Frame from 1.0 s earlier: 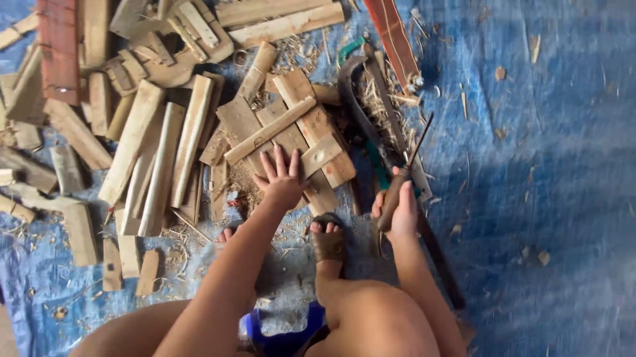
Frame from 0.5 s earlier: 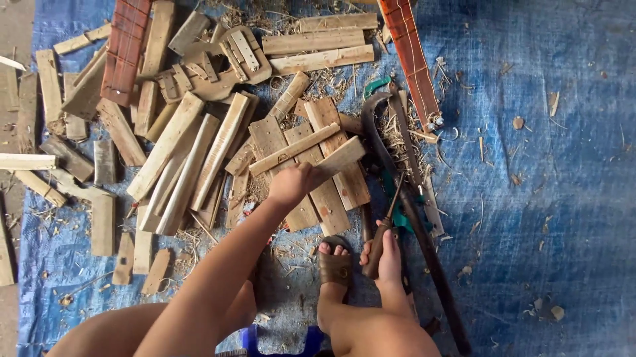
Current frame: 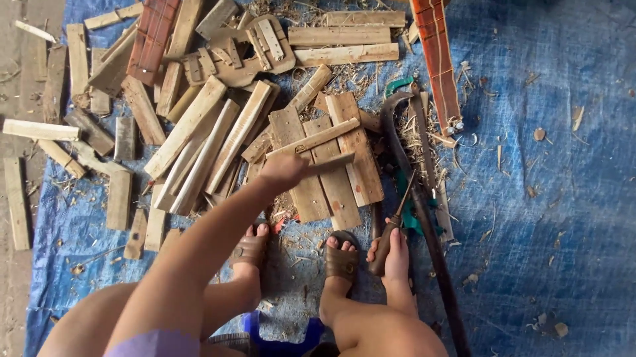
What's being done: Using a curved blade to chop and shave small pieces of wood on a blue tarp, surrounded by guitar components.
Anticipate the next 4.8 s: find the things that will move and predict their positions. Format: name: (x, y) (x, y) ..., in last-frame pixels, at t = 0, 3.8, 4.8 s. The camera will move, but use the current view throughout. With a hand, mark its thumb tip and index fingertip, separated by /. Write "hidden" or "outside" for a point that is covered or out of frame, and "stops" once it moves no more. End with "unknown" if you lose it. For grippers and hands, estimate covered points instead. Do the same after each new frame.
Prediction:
curved blade with long dark handle: (417, 198) (417, 198) (437, 199)
long pale wooden slat: hidden (191, 141) (331, 166)
short flat plank with a knot: (320, 167) (309, 141) (309, 141)
metal file with brown wooden handle: (394, 224) (410, 213) (396, 206)
left hand: (304, 172)/(300, 174) (164, 161)/(159, 151) (299, 176)/(294, 157)
right hand: (397, 229)/(390, 222) (403, 230)/(409, 226) (413, 207)/(431, 199)

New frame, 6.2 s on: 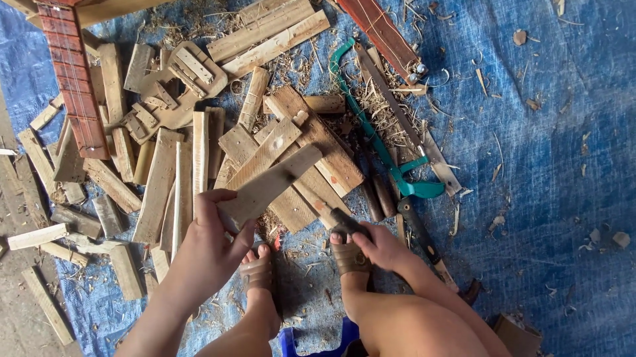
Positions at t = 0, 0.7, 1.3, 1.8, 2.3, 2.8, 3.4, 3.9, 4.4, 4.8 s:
curved blade with long dark handle: (343, 220) (338, 225) (364, 214) (348, 219) (357, 214) (359, 205) (347, 213) (363, 202) (357, 212) (349, 214)
long pale wooden slat: (270, 185) (276, 193) (284, 201) (288, 198) (286, 201) (281, 201) stops
short flat plank with a knot: (264, 156) (264, 156) (255, 155) (249, 140) stops
left hand: (252, 227)/(227, 196) (267, 235)/(239, 213) (266, 252)/(253, 232) (265, 250)/(262, 236) (266, 255)/(265, 244) (263, 250)/(251, 231) (263, 247)/(254, 234) (263, 250)/(255, 236) (263, 254)/(255, 236) (263, 249)/(250, 232)
right hand: (356, 238)/(355, 241) (351, 244)/(351, 245) (370, 232)/(376, 239) (359, 241)/(360, 245) (367, 232)/(362, 231) (366, 221)/(368, 229) (360, 232)/(359, 237) (368, 221)/(367, 226) (363, 231)/(362, 230) (358, 233)/(358, 238)

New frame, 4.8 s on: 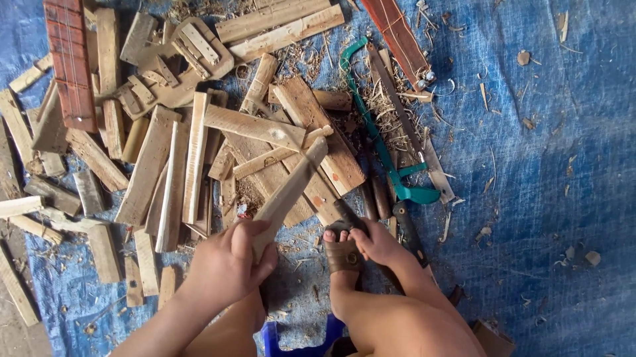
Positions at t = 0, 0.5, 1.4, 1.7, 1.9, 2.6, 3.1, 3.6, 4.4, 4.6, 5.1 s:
curved blade with long dark handle: (346, 212) (340, 216) (353, 209) (349, 212) (351, 207) (343, 208) (350, 204) (335, 213) (361, 216) (385, 200) (375, 202)
long pale wooden slat: (287, 194) (282, 193) (282, 197) (282, 195) (280, 195) (275, 190) (268, 183) (269, 192) (286, 199) (289, 205) (291, 197)
left hand: (267, 241)/(257, 222) (264, 239)/(257, 223) (266, 246)/(258, 230) (263, 244)/(256, 226) (263, 246)/(253, 228) (254, 236)/(240, 217) (246, 228)/(231, 209) (236, 229)/(226, 211) (232, 248)/(225, 240) (228, 260)/(220, 257) (227, 262)/(215, 253)
right hand: (355, 232)/(354, 236) (349, 238)/(347, 239) (358, 225)/(362, 234) (357, 230)/(353, 229) (356, 225)/(358, 233) (349, 225)/(347, 226) (353, 221)/(360, 220) (343, 229)/(347, 227) (368, 242)/(372, 234) (389, 219)/(389, 226) (383, 221)/(379, 208)

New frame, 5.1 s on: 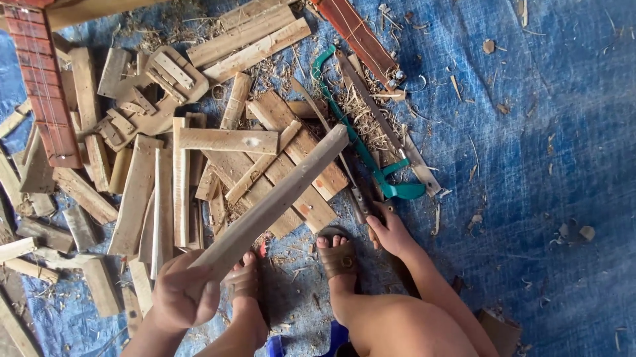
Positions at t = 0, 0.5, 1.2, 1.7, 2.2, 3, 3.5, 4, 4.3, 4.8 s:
curved blade with long dark handle: (361, 201) (369, 199) (365, 204) (355, 216) (353, 212) (355, 202) (366, 192) (374, 184) (370, 188) (349, 182)
long pale wooden slat: (270, 205) (273, 203) (287, 191) (286, 191) (288, 190) (283, 191) (273, 196) (245, 211) (249, 211) (249, 214)
left hand: (213, 276)/(199, 269) (237, 249)/(225, 236) (251, 243)/(243, 219) (250, 242)/(239, 220) (256, 247)/(243, 222) (251, 240)/(240, 221) (239, 247)/(229, 227) (199, 265)/(192, 244) (203, 267)/(198, 244) (206, 273)/(203, 245)
right hand: (370, 219)/(365, 207) (373, 214)/(374, 224) (363, 223)/(363, 228) (353, 232)/(352, 232) (357, 230)/(357, 226) (357, 222)/(360, 220) (371, 211)/(376, 214) (378, 202)/(396, 202) (375, 200)/(396, 198) (320, 177)/(325, 160)

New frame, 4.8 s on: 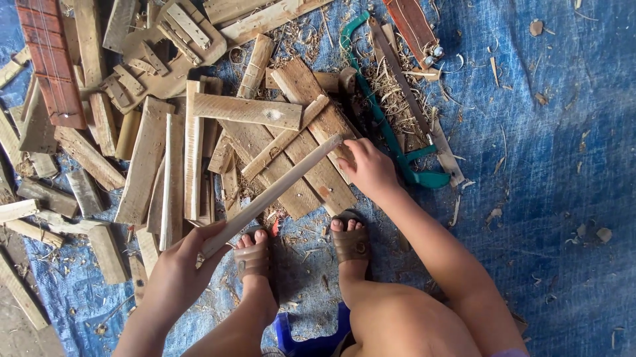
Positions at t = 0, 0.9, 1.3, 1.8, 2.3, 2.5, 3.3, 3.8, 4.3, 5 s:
long pale wooden slat: (268, 196) (272, 196) (277, 196) (278, 198) (285, 197) (285, 197) (287, 198) (288, 200) stops
left hand: (222, 255)/(219, 227) (224, 253)/(222, 224) (230, 252)/(225, 227) (234, 257)/(230, 232) (244, 257)/(237, 229) (244, 257)/(236, 232) (247, 262)/(242, 233) (249, 266)/(244, 233) (245, 263)/(238, 238) (256, 271)/(250, 236)
right hand: (342, 159)/(350, 141) (340, 155)/(340, 152) (329, 181)/(329, 176) (338, 162)/(337, 155) (339, 155)/(339, 154) (353, 150)/(354, 149) (347, 148)/(348, 144) (346, 148)/(348, 146) (365, 146)/(366, 132) (344, 151)/(344, 151)

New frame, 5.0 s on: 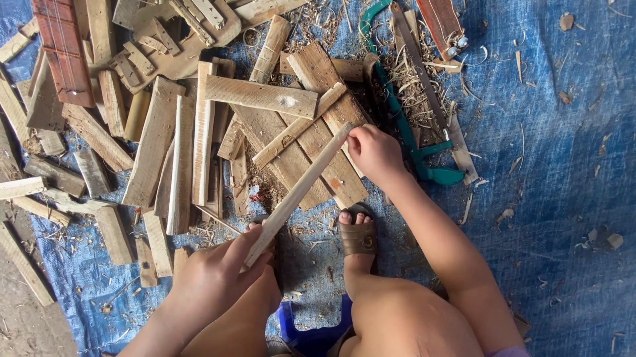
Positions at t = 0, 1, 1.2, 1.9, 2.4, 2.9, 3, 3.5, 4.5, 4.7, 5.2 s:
long pale wooden slat: (296, 193) (303, 195) (303, 195) (302, 194) (304, 195) (305, 197) (304, 196) (304, 196) (311, 199) stops
left hand: (262, 261)/(257, 226) (267, 260)/(261, 229) (265, 260)/(261, 228) (268, 262)/(262, 231) (269, 261)/(264, 232) (261, 273)/(262, 230) (262, 272)/(263, 230) (260, 273)/(260, 233) (273, 284)/(278, 237) (271, 283)/(277, 237) (263, 275)/(274, 235)
right hand: (354, 142)/(355, 142) (346, 158)/(345, 153) (351, 150)/(352, 151) (347, 163)/(343, 151) (343, 163)/(340, 155) (343, 165)/(344, 161) (341, 163)/(343, 160) (377, 139)/(378, 138) (344, 169)/(346, 167) (354, 161)/(356, 159) (411, 141)/(411, 138)

